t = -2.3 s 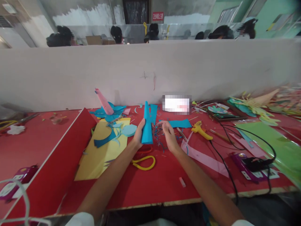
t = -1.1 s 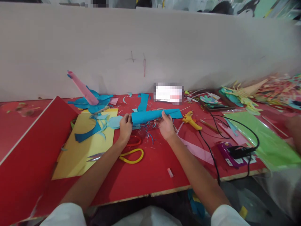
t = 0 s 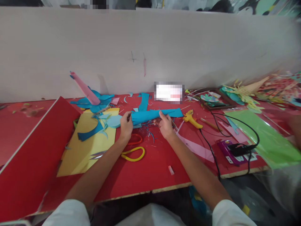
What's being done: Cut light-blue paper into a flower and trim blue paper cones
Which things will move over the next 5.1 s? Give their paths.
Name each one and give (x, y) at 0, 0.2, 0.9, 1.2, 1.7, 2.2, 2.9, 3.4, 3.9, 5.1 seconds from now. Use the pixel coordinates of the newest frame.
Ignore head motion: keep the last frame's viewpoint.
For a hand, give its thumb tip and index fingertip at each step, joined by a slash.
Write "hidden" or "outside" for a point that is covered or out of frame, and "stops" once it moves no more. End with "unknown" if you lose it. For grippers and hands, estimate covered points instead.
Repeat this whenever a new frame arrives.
right hand: (159, 111)/(159, 115) (158, 112)/(158, 114) (152, 116)/(152, 113) (154, 114)/(155, 116) (158, 113)/(161, 113) (154, 115)/(155, 114) (162, 112)/(164, 112) (157, 115)/(160, 110) (156, 116)/(160, 112) (159, 113)/(163, 116)

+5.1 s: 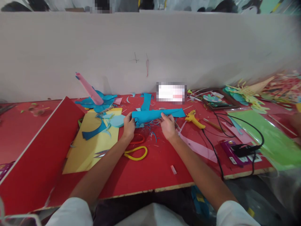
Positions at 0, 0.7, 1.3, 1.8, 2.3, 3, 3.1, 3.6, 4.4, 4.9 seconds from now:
left hand: (138, 115)/(136, 118) (133, 109)/(131, 119) (137, 111)/(134, 119) (137, 113)/(133, 120) (137, 111)/(136, 117) (141, 112)/(136, 119) (137, 111)/(136, 118) (139, 113)/(136, 120) stops
right hand: (161, 113)/(165, 116) (160, 114)/(166, 120) (156, 115)/(157, 110) (154, 117)/(155, 110) (159, 113)/(160, 109) (159, 114)/(158, 111) (159, 113)/(160, 110) (155, 116)/(156, 110) stops

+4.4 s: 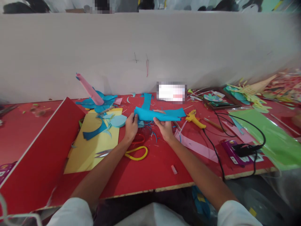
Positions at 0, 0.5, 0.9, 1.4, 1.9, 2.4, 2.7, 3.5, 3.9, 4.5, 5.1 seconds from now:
blue paper cone: (154, 116) (155, 115) (156, 114) (156, 114) (154, 115) (155, 115) (156, 114) (159, 112) (153, 116) stops
left hand: (138, 114)/(137, 120) (139, 114)/(137, 119) (138, 113)/(138, 120) (140, 112)/(138, 118) (142, 114)/(141, 118) (145, 116)/(143, 118) (143, 114)/(141, 120) (144, 118)/(142, 114) (142, 114)/(138, 117) (138, 112)/(137, 119) (137, 111)/(134, 121)
right hand: (154, 117)/(155, 110) (155, 116)/(156, 109) (155, 115)/(157, 109) (158, 114)/(159, 109) (157, 115)/(157, 109) (161, 113)/(161, 112) (161, 112)/(162, 109) (166, 111)/(169, 114) (158, 114)/(159, 113) (157, 114)/(158, 114) (152, 119)/(153, 120)

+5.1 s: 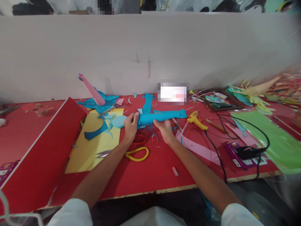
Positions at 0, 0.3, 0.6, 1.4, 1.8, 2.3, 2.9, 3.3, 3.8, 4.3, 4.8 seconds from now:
right hand: (153, 120)/(154, 121) (158, 117)/(159, 118) (156, 119)/(158, 120) (157, 118)/(156, 113) (154, 120)/(155, 115) (152, 122)/(153, 117) (156, 119)/(156, 114) (155, 120)/(155, 114) (153, 122)/(154, 115) (158, 117)/(159, 113) (157, 118)/(159, 113)

